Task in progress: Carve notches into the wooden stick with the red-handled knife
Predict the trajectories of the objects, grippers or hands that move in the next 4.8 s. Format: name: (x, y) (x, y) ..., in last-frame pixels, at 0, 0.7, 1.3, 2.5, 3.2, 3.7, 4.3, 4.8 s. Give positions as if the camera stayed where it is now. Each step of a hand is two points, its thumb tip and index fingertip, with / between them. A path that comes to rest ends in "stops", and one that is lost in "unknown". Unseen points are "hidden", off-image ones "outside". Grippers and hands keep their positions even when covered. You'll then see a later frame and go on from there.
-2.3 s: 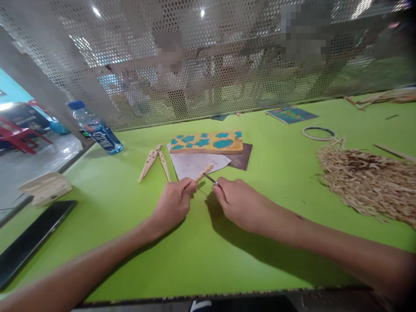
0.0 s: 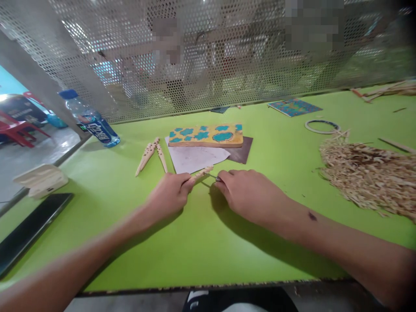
notched wooden stick: (194, 177) (196, 170) (194, 170) (188, 189) (172, 173) stops
red-handled knife: (220, 179) (218, 177) (218, 176) (220, 179) (216, 185) (212, 196) (206, 192) (207, 197)
left hand: (195, 180)/(185, 194) (193, 178)/(188, 191) (192, 178)/(188, 191) (182, 192)/(191, 182) (177, 151)/(171, 152) (182, 153)/(175, 156) (176, 138)/(172, 156) (178, 141)/(173, 159)
right hand: (221, 182)/(224, 188) (219, 178)/(219, 184) (214, 175)/(222, 191) (214, 185)/(222, 190) (213, 192)/(219, 197) (211, 201)/(215, 208) (209, 198)/(211, 201) (207, 200)/(210, 206)

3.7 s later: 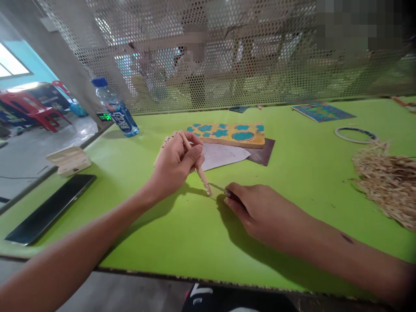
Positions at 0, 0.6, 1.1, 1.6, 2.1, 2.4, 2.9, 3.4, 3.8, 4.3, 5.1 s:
red-handled knife: (230, 194) (222, 189) (223, 194) (224, 195) (223, 196) (220, 192) (223, 195) (220, 194) (219, 193) (221, 193) (229, 191)
left hand: (209, 145)/(199, 148) (205, 129)/(197, 148) (207, 133)/(198, 150) (202, 138)/(199, 154) (202, 139)/(196, 153) (202, 140)/(196, 154) (201, 143)/(197, 156) (201, 143)/(196, 157) (201, 144)/(196, 158) (199, 141)/(196, 156) (206, 137)/(201, 151)
right hand: (229, 199)/(232, 206) (225, 196)/(227, 199) (224, 197)/(225, 204) (219, 195)/(223, 209) (217, 196)/(222, 210) (229, 200)/(223, 201) (217, 197)/(223, 213) (219, 198)/(222, 208) (227, 199)/(222, 200) (220, 196)/(222, 205) (226, 195)/(236, 206)

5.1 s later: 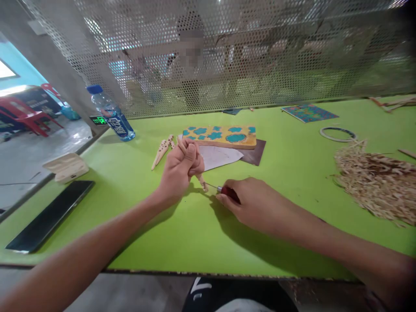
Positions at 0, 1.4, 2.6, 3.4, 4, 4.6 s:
notched wooden stick: (196, 170) (200, 170) (199, 168) (199, 167) (202, 165) (203, 164)
red-handled knife: (224, 191) (220, 190) (218, 190) (223, 191) (228, 182) (228, 179)
left hand: (200, 143)/(196, 156) (210, 142)/(206, 154) (209, 139)/(202, 151) (205, 135)/(200, 148) (207, 135)/(205, 143) (208, 135)/(207, 143)
right hand: (222, 195)/(231, 205) (225, 194)/(228, 201) (223, 193)/(224, 197) (224, 196)/(225, 193) (230, 186)/(229, 184) (235, 183)/(230, 181)

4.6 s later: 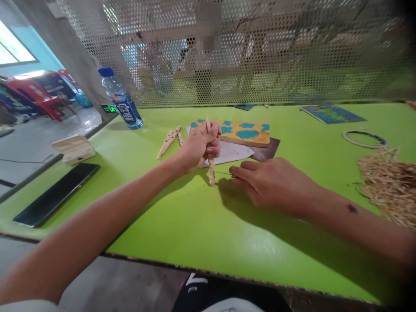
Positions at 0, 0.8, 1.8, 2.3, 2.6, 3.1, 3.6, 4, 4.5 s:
red-handled knife: (235, 176) (231, 179) (230, 182) (223, 179) (237, 183) (231, 187) (232, 179) (223, 179) (225, 179)
left hand: (219, 126)/(217, 135) (222, 126)/(217, 136) (225, 127)/(221, 137) (223, 126)/(216, 140) (225, 126)/(218, 140) (227, 127)/(221, 140) (231, 128)/(222, 142) (227, 126)/(220, 138) (221, 128)/(217, 136)
right hand: (242, 181)/(237, 178) (233, 183)/(230, 184) (230, 187)/(224, 183) (233, 191)/(225, 184) (236, 183)/(231, 188) (230, 188)/(231, 201) (231, 184)/(229, 192) (233, 187)/(224, 182) (243, 188)/(226, 177)

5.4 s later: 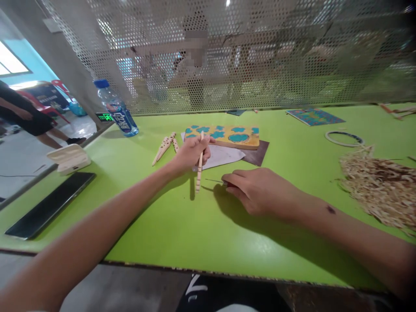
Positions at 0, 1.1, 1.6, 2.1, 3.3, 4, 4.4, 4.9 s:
notched wooden stick: (200, 162) (203, 172) (204, 171) (203, 169) (199, 161) stops
red-handled knife: (227, 184) (209, 186) (207, 186) (206, 184) (220, 188) (216, 185) stops
left hand: (212, 137)/(215, 145) (218, 151)/(219, 159) (218, 148)/(218, 158) (219, 142)/(217, 154) (210, 135)/(205, 147) (204, 133)/(201, 146) (203, 133)/(201, 146) (208, 137)/(205, 148)
right hand: (230, 187)/(225, 185) (229, 194)/(215, 189) (227, 194)/(210, 185) (226, 196)/(207, 183) (220, 190)/(222, 201) (231, 195)/(220, 187) (223, 190)/(220, 187) (218, 185)/(223, 198)

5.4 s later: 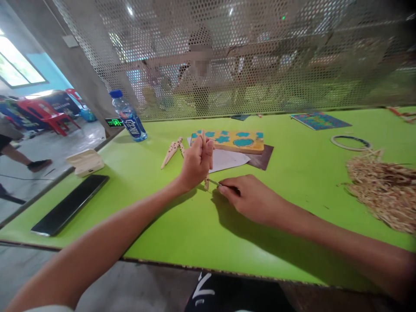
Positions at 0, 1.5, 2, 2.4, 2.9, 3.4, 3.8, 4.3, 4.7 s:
notched wooden stick: (205, 165) (218, 177) (224, 159) (226, 154) (217, 168) (222, 168) (226, 168) (214, 159) (209, 138)
red-handled knife: (224, 186) (246, 167) (264, 149) (257, 157) (240, 172) (235, 174) (239, 177) (249, 170) (257, 162)
left hand: (214, 142)/(211, 153) (227, 189)/(227, 182) (215, 166)/(216, 158) (212, 141)/(213, 141) (209, 148)/(214, 148) (217, 160)/(221, 162) (217, 155)/(223, 156) (211, 137)/(222, 151) (218, 148)/(212, 162)
right hand: (224, 189)/(227, 203) (237, 173)/(241, 174) (249, 159)/(254, 154) (244, 164)/(247, 163) (238, 175)/(230, 175) (236, 181)/(229, 175) (235, 176)/(237, 191) (243, 163)/(243, 186) (252, 163)/(247, 171)

